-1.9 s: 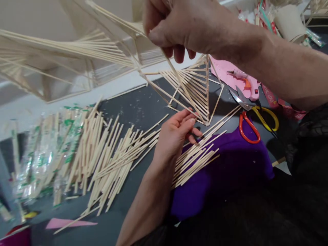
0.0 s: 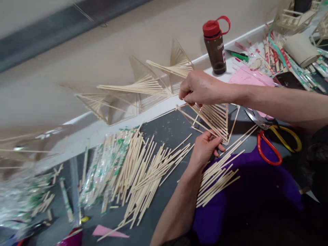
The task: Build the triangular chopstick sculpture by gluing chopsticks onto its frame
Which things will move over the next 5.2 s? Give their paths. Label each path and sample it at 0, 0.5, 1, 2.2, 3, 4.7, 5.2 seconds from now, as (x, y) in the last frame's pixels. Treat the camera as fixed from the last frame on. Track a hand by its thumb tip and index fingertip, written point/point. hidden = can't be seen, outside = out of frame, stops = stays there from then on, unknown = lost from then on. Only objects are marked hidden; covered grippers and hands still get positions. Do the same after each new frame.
right hand: (191, 98)/(188, 105) (189, 99)/(181, 103) unknown

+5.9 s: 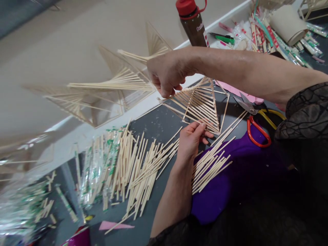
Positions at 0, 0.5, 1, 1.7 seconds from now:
bare wooden chopstick: (186, 111) (186, 111) (184, 111) (182, 103)
left hand: (209, 123)/(209, 125) (208, 124)/(209, 125) (208, 123)/(209, 125) (190, 126)/(189, 133)
right hand: (166, 97)/(172, 92) (167, 96)/(168, 96) (167, 97)/(170, 95) (161, 75)/(162, 77)

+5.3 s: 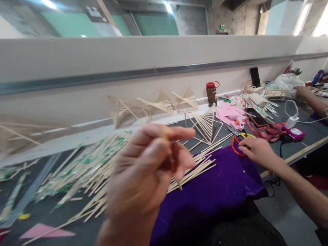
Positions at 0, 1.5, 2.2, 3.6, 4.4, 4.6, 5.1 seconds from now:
bare wooden chopstick: (173, 166) (202, 158) (202, 141) (218, 174) (214, 186) (213, 186) (214, 191)
scissors with red and yellow handles: (240, 142) (229, 160) (207, 177) (239, 179) (238, 183) (238, 184) (241, 186)
left hand: (163, 158)/(169, 153) (214, 140)/(208, 138) (209, 141)/(204, 141) (222, 173)/(220, 183) (221, 183)/(219, 185) (217, 184)/(218, 184) (219, 185)/(219, 193)
right hand: (240, 147)/(241, 149) (236, 182)/(224, 164) (218, 191)/(216, 155) (238, 203)/(226, 165) (241, 189)/(226, 172) (240, 189)/(225, 173) (243, 190)/(227, 174)

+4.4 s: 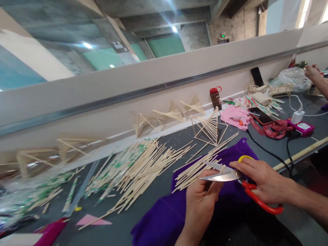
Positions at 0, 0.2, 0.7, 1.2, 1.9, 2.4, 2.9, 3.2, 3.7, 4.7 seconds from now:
bare wooden chopstick: (216, 179) (216, 180) (216, 183) (213, 177) (218, 187) (214, 181) (216, 185) (214, 184) (211, 181) (214, 180)
left hand: (223, 177)/(222, 179) (219, 177)/(221, 178) (220, 178)/(222, 186) (216, 175)/(217, 177) (228, 180)/(226, 196) (220, 178)/(220, 181) (217, 183)/(221, 198) (216, 183)/(220, 195) (214, 179)/(216, 184) (218, 180)/(219, 182)
right hand: (245, 183)/(229, 168) (244, 183)/(228, 168) (247, 185)/(231, 170) (239, 187)/(230, 168) (248, 188)/(229, 172) (238, 186)/(226, 167) (236, 206)/(226, 171) (241, 187)/(228, 173) (237, 185)/(227, 170) (241, 183)/(231, 172)

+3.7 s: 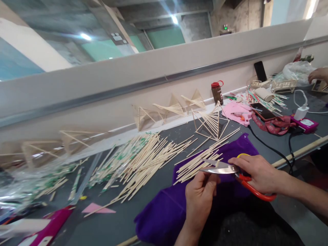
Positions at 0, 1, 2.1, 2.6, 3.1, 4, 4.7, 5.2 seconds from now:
left hand: (216, 172)/(217, 177) (219, 174)/(220, 175) (218, 175)/(222, 186) (217, 173)/(220, 184) (218, 176)/(222, 191) (216, 175)/(221, 187) (219, 177)/(223, 191) (216, 176)/(221, 187)
right hand: (238, 179)/(228, 164) (241, 177)/(231, 166) (241, 179)/(229, 166) (238, 187)/(230, 163) (242, 183)/(229, 167) (238, 194)/(229, 163) (245, 181)/(230, 169) (236, 193)/(228, 164)

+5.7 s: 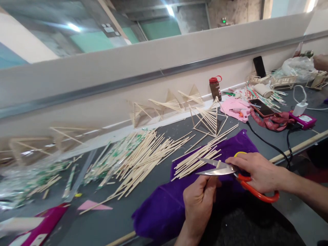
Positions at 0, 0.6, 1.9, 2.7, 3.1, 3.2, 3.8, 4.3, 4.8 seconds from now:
left hand: (214, 175)/(219, 186) (216, 171)/(219, 180) (214, 174)/(218, 188) (217, 175)/(220, 192) (215, 176)/(218, 185) (215, 177)/(219, 188) (215, 179)/(219, 192) (217, 175)/(218, 182) (216, 179)/(221, 194)
right hand: (239, 180)/(225, 164) (235, 185)/(227, 160) (236, 190)/(226, 163) (242, 179)/(228, 166) (235, 188)/(227, 163) (236, 193)/(227, 164) (242, 180)/(227, 166) (240, 177)/(227, 164) (238, 193)/(227, 164)

